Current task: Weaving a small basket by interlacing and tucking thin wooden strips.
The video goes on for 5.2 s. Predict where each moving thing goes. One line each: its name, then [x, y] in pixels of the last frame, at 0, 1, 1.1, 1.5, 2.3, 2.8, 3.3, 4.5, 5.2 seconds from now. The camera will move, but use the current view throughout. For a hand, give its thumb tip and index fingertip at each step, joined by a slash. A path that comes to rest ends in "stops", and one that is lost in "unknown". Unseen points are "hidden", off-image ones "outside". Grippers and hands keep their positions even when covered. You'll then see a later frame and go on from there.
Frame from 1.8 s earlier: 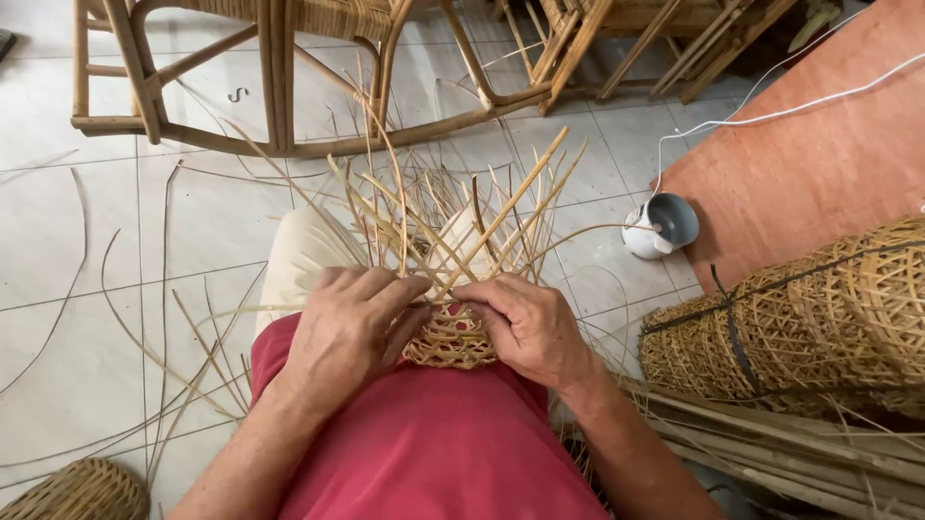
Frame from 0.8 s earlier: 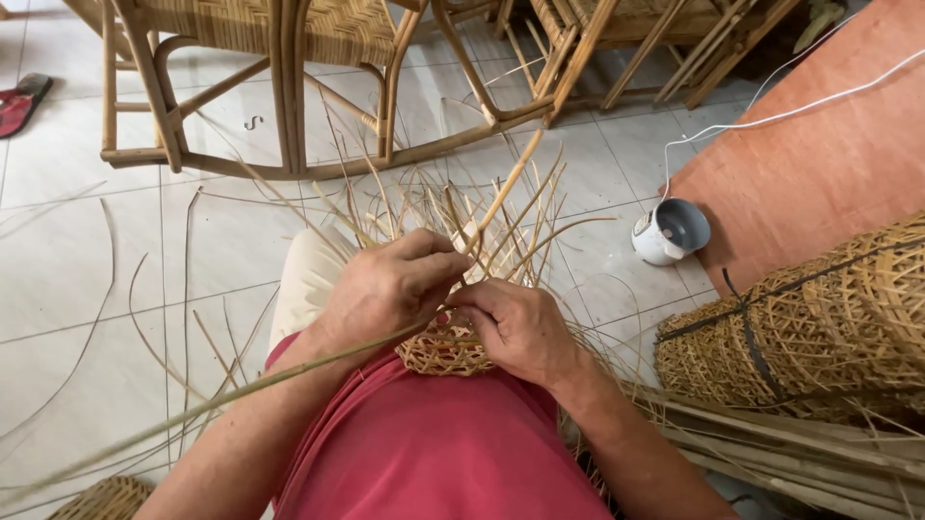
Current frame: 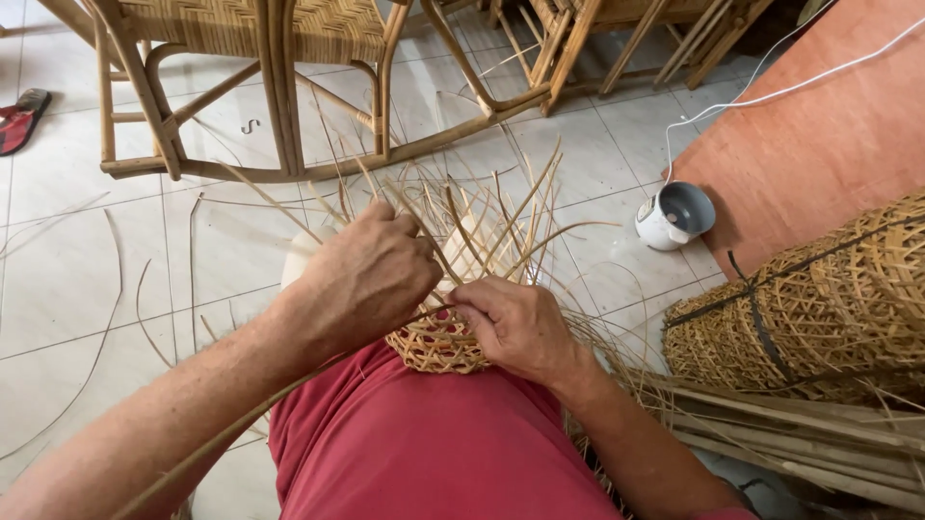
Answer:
small partly woven rattan basket: [441, 318] [442, 315] [443, 314] [442, 316] [457, 312] [464, 309] [464, 314] [443, 317] [443, 316]
left hand: [412, 286]/[394, 290] [372, 354]/[380, 334] [367, 395]/[372, 371] [373, 280]/[360, 303] [449, 327]/[446, 288] [450, 326]/[444, 318] [452, 325]/[445, 318] unknown
right hand: [462, 302]/[451, 302] [468, 308]/[455, 301] [471, 307]/[459, 301] [472, 310]/[458, 303] [480, 327]/[459, 307] [879, 206]/[825, 151] [823, 295]/[764, 250] [469, 327]/[463, 319] [471, 331]/[464, 323]

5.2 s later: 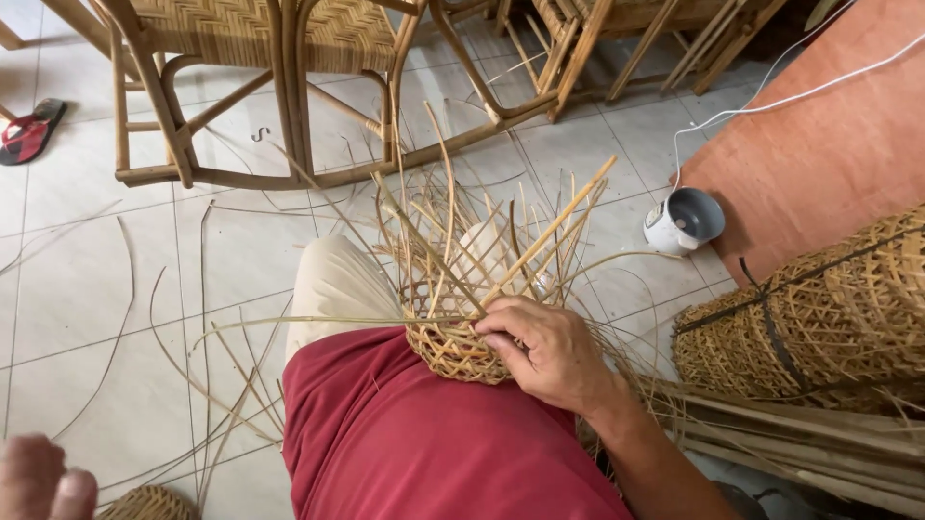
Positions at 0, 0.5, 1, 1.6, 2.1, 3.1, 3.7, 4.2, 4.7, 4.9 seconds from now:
small partly woven rattan basket: [460, 324] [458, 324] [463, 324] [476, 328] [482, 327] [489, 329] [491, 326] [488, 328] stops
right hand: [488, 338]/[481, 330] [488, 336]/[484, 327] [489, 335]/[492, 325] [495, 321]/[488, 317] [510, 314]/[496, 317] [507, 322]/[497, 313] [507, 317]/[493, 310] [502, 324]/[494, 317] [502, 327]/[494, 324] [504, 330]/[496, 328]

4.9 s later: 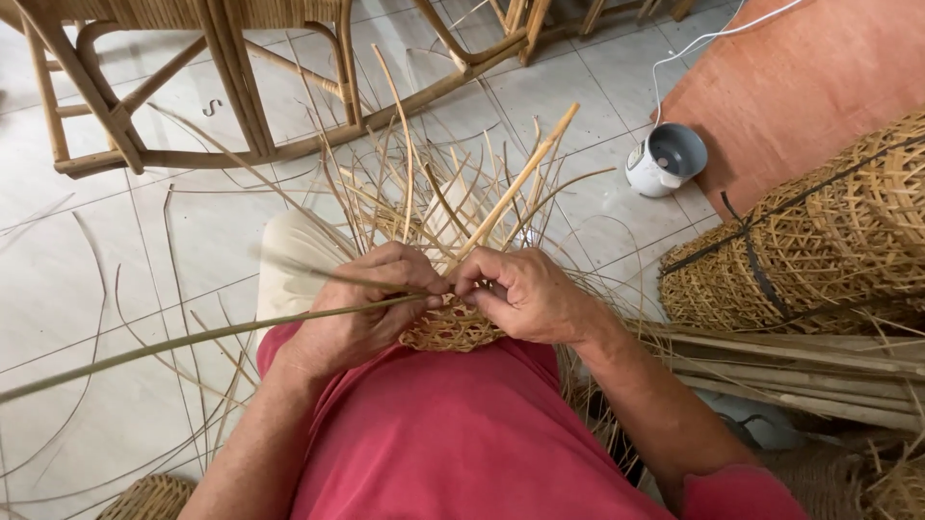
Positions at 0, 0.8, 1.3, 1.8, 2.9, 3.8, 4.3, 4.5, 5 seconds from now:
left hand: [439, 295]/[445, 291] [424, 349]/[405, 346] [424, 287]/[425, 281] [431, 287]/[433, 286] [437, 283]/[448, 280] [435, 291]/[447, 298] [426, 297]/[441, 286] [423, 296]/[436, 288] [414, 299]/[431, 292]
right hand: [470, 294]/[459, 293] [461, 295]/[462, 287] [463, 293]/[454, 288] [471, 295]/[462, 296] [458, 299]/[457, 283] [460, 282]/[460, 276] [460, 258]/[456, 271] [458, 264]/[459, 270] [483, 273]/[479, 227]

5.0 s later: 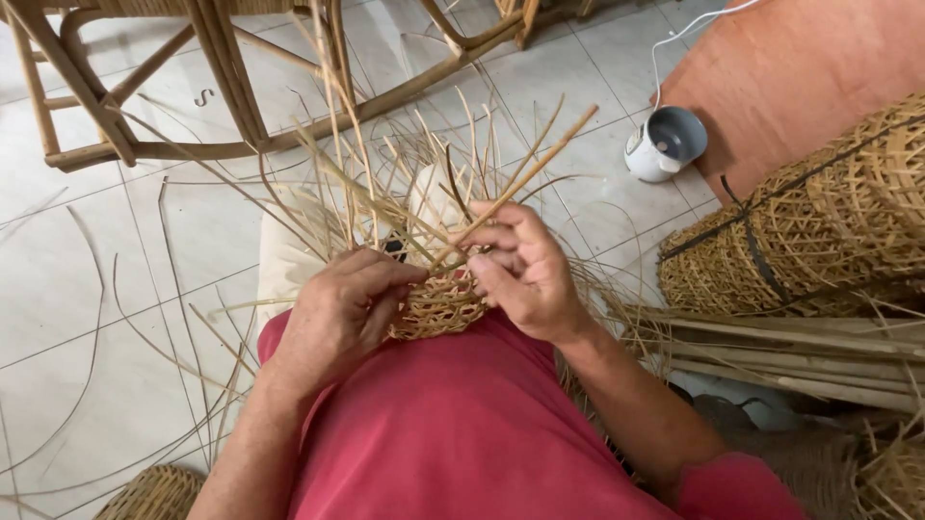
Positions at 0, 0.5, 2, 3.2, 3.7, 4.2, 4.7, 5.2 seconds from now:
right hand: [475, 260]/[471, 213] [457, 298]/[455, 255] [457, 279]/[446, 275] [456, 293]/[456, 264] [452, 278]/[447, 253] [460, 284]/[447, 270] [457, 283]/[453, 258] [485, 276]/[475, 255]

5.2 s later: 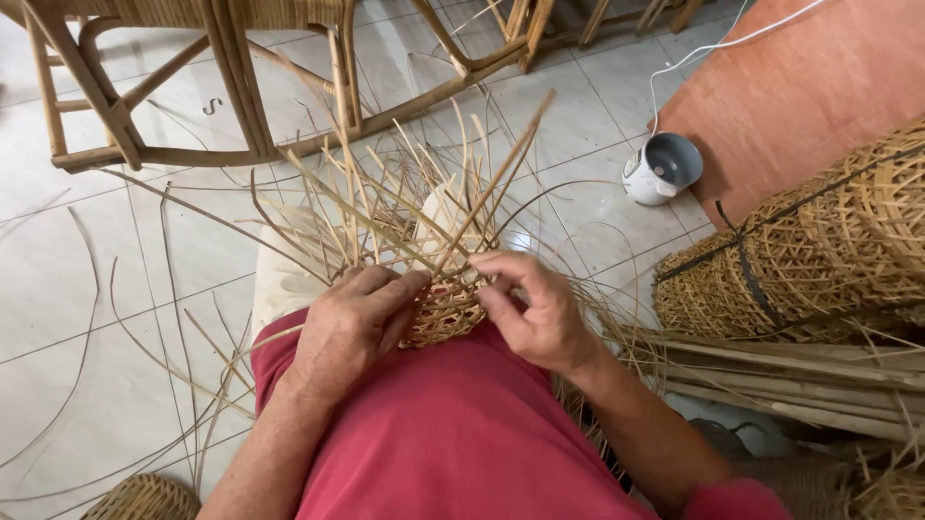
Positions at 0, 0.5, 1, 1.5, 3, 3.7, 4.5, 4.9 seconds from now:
small partly woven rattan basket: [437, 292] [429, 297] [427, 296] [422, 284] [417, 292] [413, 293] [417, 294] [435, 292]
left hand: [412, 295]/[425, 286] [416, 295]/[426, 294] [414, 295]/[427, 288] [385, 333]/[389, 312] [302, 391]/[298, 369] [351, 317]/[369, 298] [363, 346]/[378, 338] [399, 326]/[396, 296]
right hand: [485, 291]/[477, 269] [442, 287]/[407, 267] [451, 295]/[429, 278] [449, 276]/[451, 289] [435, 296]/[444, 305] [433, 290]/[444, 303] [439, 294]/[450, 305] [456, 290]/[461, 301]

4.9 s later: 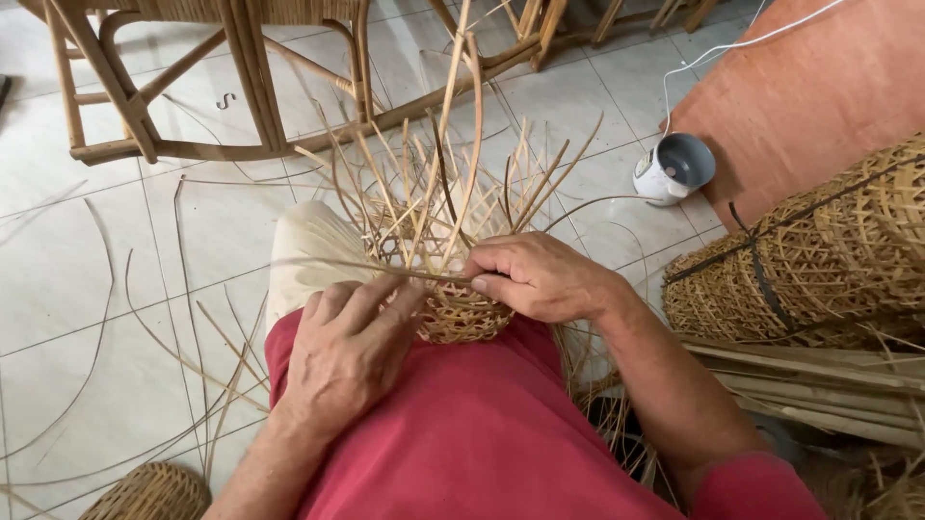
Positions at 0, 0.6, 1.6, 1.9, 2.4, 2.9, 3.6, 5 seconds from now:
left hand: [418, 316]/[416, 287] [434, 276]/[416, 273] [436, 275]/[431, 285] [441, 271]/[430, 282] [429, 272]/[434, 278] [434, 282]/[436, 278] [433, 285]/[446, 272] [433, 285]/[444, 272]
right hand: [473, 282]/[478, 293] [471, 280]/[486, 294] [469, 291]/[477, 286] [467, 269]/[469, 285] [471, 265]/[478, 284] [471, 276]/[478, 286] [469, 288]/[474, 284] [463, 311]/[474, 283]

